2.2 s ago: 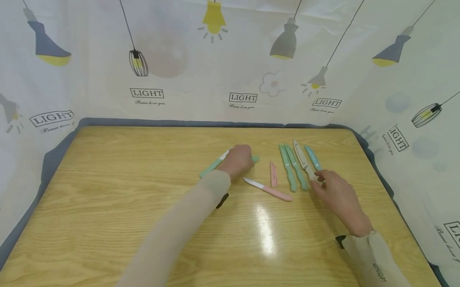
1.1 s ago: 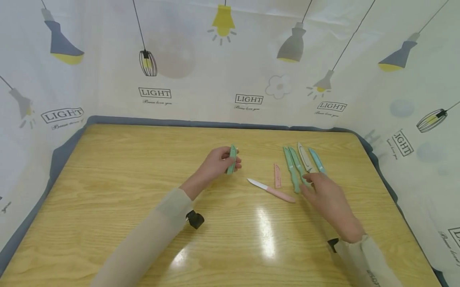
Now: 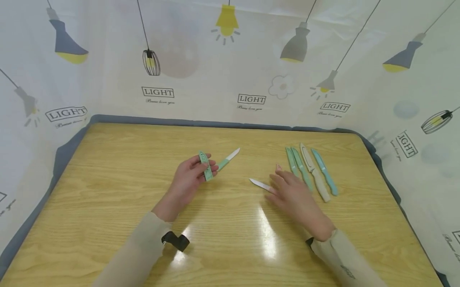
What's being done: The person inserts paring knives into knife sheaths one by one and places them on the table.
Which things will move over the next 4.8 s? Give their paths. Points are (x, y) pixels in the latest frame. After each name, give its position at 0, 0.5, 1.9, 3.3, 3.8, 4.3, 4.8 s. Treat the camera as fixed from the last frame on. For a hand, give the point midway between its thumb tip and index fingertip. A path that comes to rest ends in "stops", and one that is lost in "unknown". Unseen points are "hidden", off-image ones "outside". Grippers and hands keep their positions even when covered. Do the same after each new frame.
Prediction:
green knife sheath: (206, 166) (192, 169) (188, 171) (188, 172) (194, 170) (202, 172) (209, 173)
green-handled paring knife: (225, 162) (225, 162) (219, 163) (226, 175) (236, 182) (242, 195) (243, 199)
left hand: (211, 158) (197, 160) (193, 162) (193, 162) (197, 161) (205, 164) (211, 166)
right hand: (267, 183) (239, 174) (220, 163) (226, 176) (237, 184) (243, 198) (243, 202)

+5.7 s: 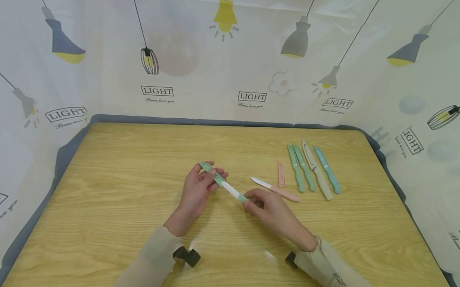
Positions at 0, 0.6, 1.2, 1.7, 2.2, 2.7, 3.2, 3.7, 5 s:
green knife sheath: (213, 173) (219, 174) (224, 176) (227, 178) (234, 179) (266, 169) (309, 156) (326, 156) (330, 157)
green-handled paring knife: (242, 198) (239, 196) (239, 194) (239, 192) (246, 192) (277, 184) (316, 170) (334, 170) (337, 169)
left hand: (216, 165) (224, 167) (228, 170) (229, 171) (236, 171) (222, 168) (204, 166) (199, 167) (198, 170)
right hand: (242, 200) (241, 198) (239, 195) (239, 194) (248, 195) (277, 186) (312, 171) (328, 168) (333, 168)

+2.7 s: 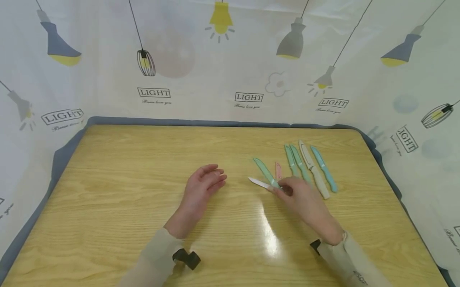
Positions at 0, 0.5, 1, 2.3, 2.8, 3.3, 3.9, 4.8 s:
green knife sheath: (263, 169) (306, 155) (323, 155) (327, 157) stops
green-handled paring knife: (275, 183) (313, 169) (331, 169) stops
pink knife sheath: (278, 173) (278, 173) (278, 173) (278, 173) (278, 173) (279, 174) (258, 168) (257, 168)
left hand: (220, 169) (201, 167) (196, 167) (195, 171) (196, 172) (193, 171) (196, 169) (250, 155)
right hand: (274, 186) (310, 170) (325, 168) (330, 167) (292, 177) (278, 183) (262, 174) (279, 180)

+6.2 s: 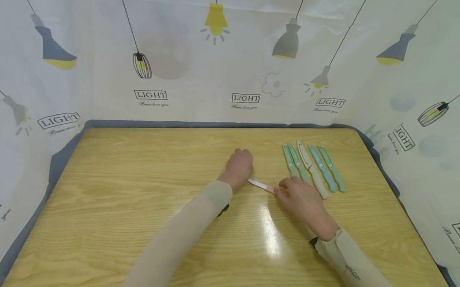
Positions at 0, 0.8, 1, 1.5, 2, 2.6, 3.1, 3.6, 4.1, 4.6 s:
pink knife sheath: hidden (234, 155) (228, 158) (215, 167) (211, 172) (203, 177) (201, 176) (202, 176) (204, 173) (206, 171)
pink-handled paring knife: (271, 190) (271, 190) (271, 190) (271, 190) (269, 190) (269, 190) (270, 190) (271, 184) (256, 190) (242, 195)
left hand: (246, 162) (235, 155) (232, 155) (217, 160) (214, 165) (209, 167) (205, 166) (205, 166) (205, 163) (206, 162)
right hand: (277, 186) (275, 186) (275, 187) (272, 186) (273, 190) (274, 191) (276, 191) (274, 185) (257, 190) (245, 193)

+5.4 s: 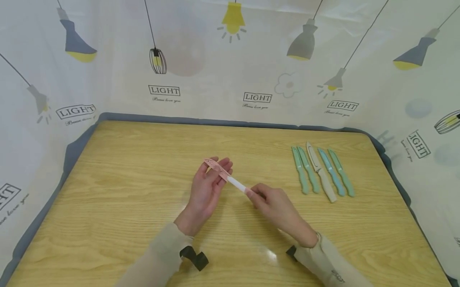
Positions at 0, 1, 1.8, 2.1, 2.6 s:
pink knife sheath: (218, 169) (224, 171) (231, 175) (259, 165) (283, 157)
pink-handled paring knife: (249, 192) (245, 187) (246, 188) (268, 180) (289, 172)
left hand: (220, 161) (226, 164) (232, 167) (226, 168) (200, 168)
right hand: (248, 192) (243, 188) (247, 188) (267, 180) (287, 173)

